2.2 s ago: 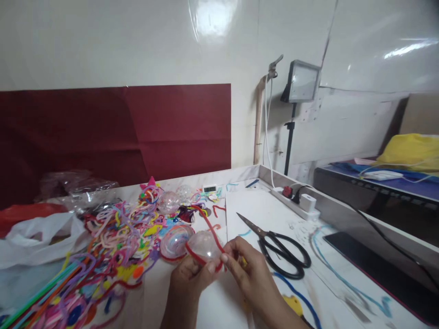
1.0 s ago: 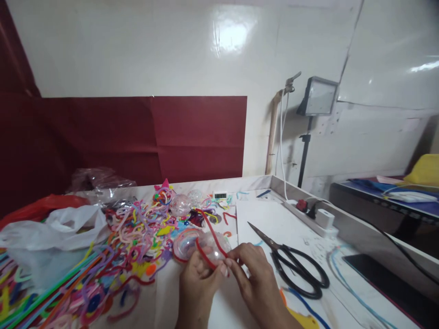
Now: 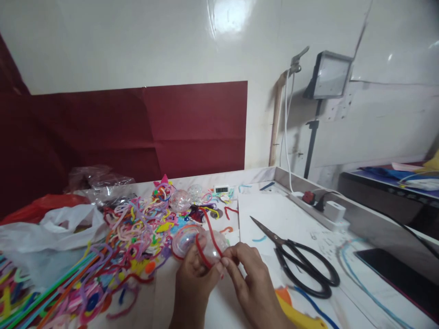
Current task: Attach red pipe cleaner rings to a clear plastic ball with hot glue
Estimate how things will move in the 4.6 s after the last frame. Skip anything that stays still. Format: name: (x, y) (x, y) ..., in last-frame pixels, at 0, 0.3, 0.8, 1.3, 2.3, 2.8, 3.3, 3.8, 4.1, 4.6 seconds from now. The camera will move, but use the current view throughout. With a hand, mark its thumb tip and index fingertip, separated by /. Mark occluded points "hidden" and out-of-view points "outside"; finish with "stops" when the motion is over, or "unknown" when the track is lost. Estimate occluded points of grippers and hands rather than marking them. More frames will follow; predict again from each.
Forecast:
clear plastic ball: (213, 249) (214, 251) (215, 252) (218, 252) (217, 256) (219, 254) stops
left hand: (224, 261)/(206, 240) (221, 263)/(208, 242) (221, 265)/(210, 242) (229, 267)/(214, 246) (224, 271)/(213, 247) (225, 271)/(212, 244) (228, 272)/(215, 245) (233, 272)/(215, 247) (230, 270)/(215, 247) (225, 263)/(209, 240)
right hand: (226, 258)/(225, 266) (228, 261)/(226, 269) (233, 261)/(228, 262) (229, 260)/(228, 267) (229, 262)/(228, 272) (233, 260)/(230, 270) (232, 262)/(229, 267) (234, 261)/(231, 261) (232, 261)/(230, 260) (250, 267)/(245, 267)

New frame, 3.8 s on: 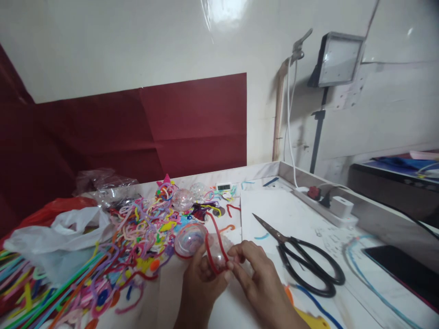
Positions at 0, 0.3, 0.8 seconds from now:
left hand: (232, 272)/(215, 246) (229, 269)/(215, 246) (225, 263)/(210, 239)
right hand: (233, 260)/(230, 261) (231, 260)/(229, 260) (248, 267)/(243, 267)

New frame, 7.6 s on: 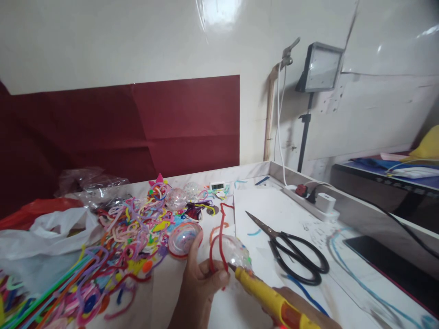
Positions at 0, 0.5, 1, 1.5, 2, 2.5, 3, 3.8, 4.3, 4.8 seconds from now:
clear plastic ball: (230, 257) (229, 257) (215, 248) (217, 248) (218, 249) (218, 249) (216, 247) (217, 247) (212, 248) (209, 260)
red pipe cleaner: (221, 240) (219, 240) (213, 236) (218, 238) (220, 239) (222, 239) (221, 235) (221, 239) (215, 240) (210, 247)
left hand: (228, 270)/(197, 235) (226, 268)/(197, 235) (221, 259)/(185, 231) (224, 262)/(188, 233) (225, 264)/(190, 234) (223, 265)/(191, 234) (222, 265)/(200, 235) (223, 263)/(206, 237) (209, 248)/(206, 245) (204, 245)/(202, 245)

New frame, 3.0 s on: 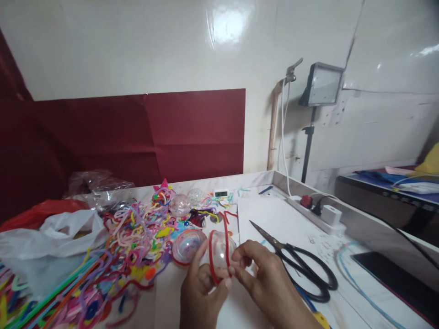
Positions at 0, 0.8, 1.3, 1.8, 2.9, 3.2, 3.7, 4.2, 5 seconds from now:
clear plastic ball: (222, 255) (224, 256) (218, 256) (215, 269) (208, 262) (210, 263) (212, 263) stops
red pipe cleaner: (227, 243) (228, 247) (222, 249) (216, 255) (202, 253) (202, 254) (204, 258) (205, 259) (206, 262)
left hand: (229, 274)/(205, 243) (230, 272)/(211, 245) (216, 256)/(212, 253) (210, 252)/(208, 253) (209, 257)/(208, 256) (208, 259)/(206, 253) (212, 263)/(206, 252) (215, 264)/(206, 256) (210, 259)/(202, 257)
right hand: (236, 265)/(235, 268) (244, 265)/(237, 262) (236, 266)/(229, 265) (228, 269)/(224, 268) (215, 293)/(215, 268) (223, 285)/(215, 265) (226, 284)/(221, 264) (229, 291)/(216, 270) (232, 299)/(218, 276)

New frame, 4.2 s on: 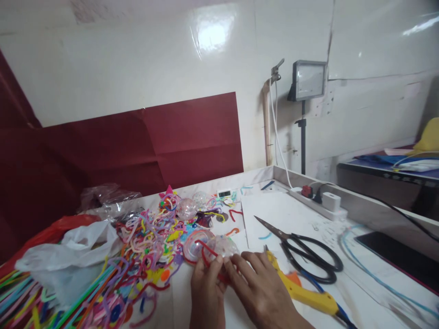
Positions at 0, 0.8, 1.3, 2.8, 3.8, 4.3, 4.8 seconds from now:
clear plastic ball: (222, 255) (224, 254) (224, 256) (226, 247) (238, 244) (244, 244) (244, 245)
red pipe cleaner: (214, 253) (216, 256) (216, 256) (227, 257) (239, 251) (248, 251) (246, 252)
left hand: (223, 256)/(215, 252) (219, 253)/(212, 253) (219, 253)/(213, 251) (214, 252)/(216, 247) (218, 252)/(209, 246) (222, 264)/(229, 259) (223, 260)/(226, 259)
right hand: (238, 277)/(225, 261) (242, 284)/(227, 267) (241, 286)/(225, 264) (230, 261)/(226, 262) unknown

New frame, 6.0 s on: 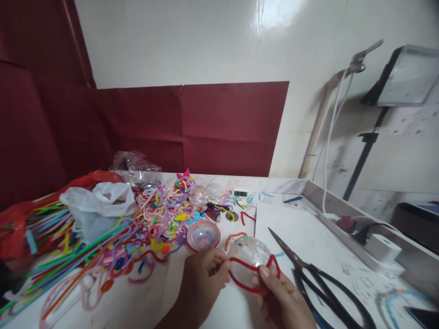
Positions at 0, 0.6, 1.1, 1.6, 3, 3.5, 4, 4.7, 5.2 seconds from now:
red pipe cleaner: (252, 268) (251, 269) (251, 270) (252, 270) (257, 269) (256, 267) (249, 263) (248, 262) (249, 259)
left hand: (227, 264)/(230, 267) (225, 260)/(228, 263) (225, 261)/(228, 264) (227, 263)/(226, 263) (235, 260)/(230, 269) (232, 259)/(226, 273) (229, 254)/(220, 257) stops
right hand: (257, 267)/(262, 271) (256, 267)/(260, 269) (258, 268)/(258, 271) (258, 268)/(259, 271) (268, 266)/(265, 270) (268, 264)/(264, 268) (260, 263)/(257, 269) (257, 263)/(252, 264) (259, 265)/(251, 262)

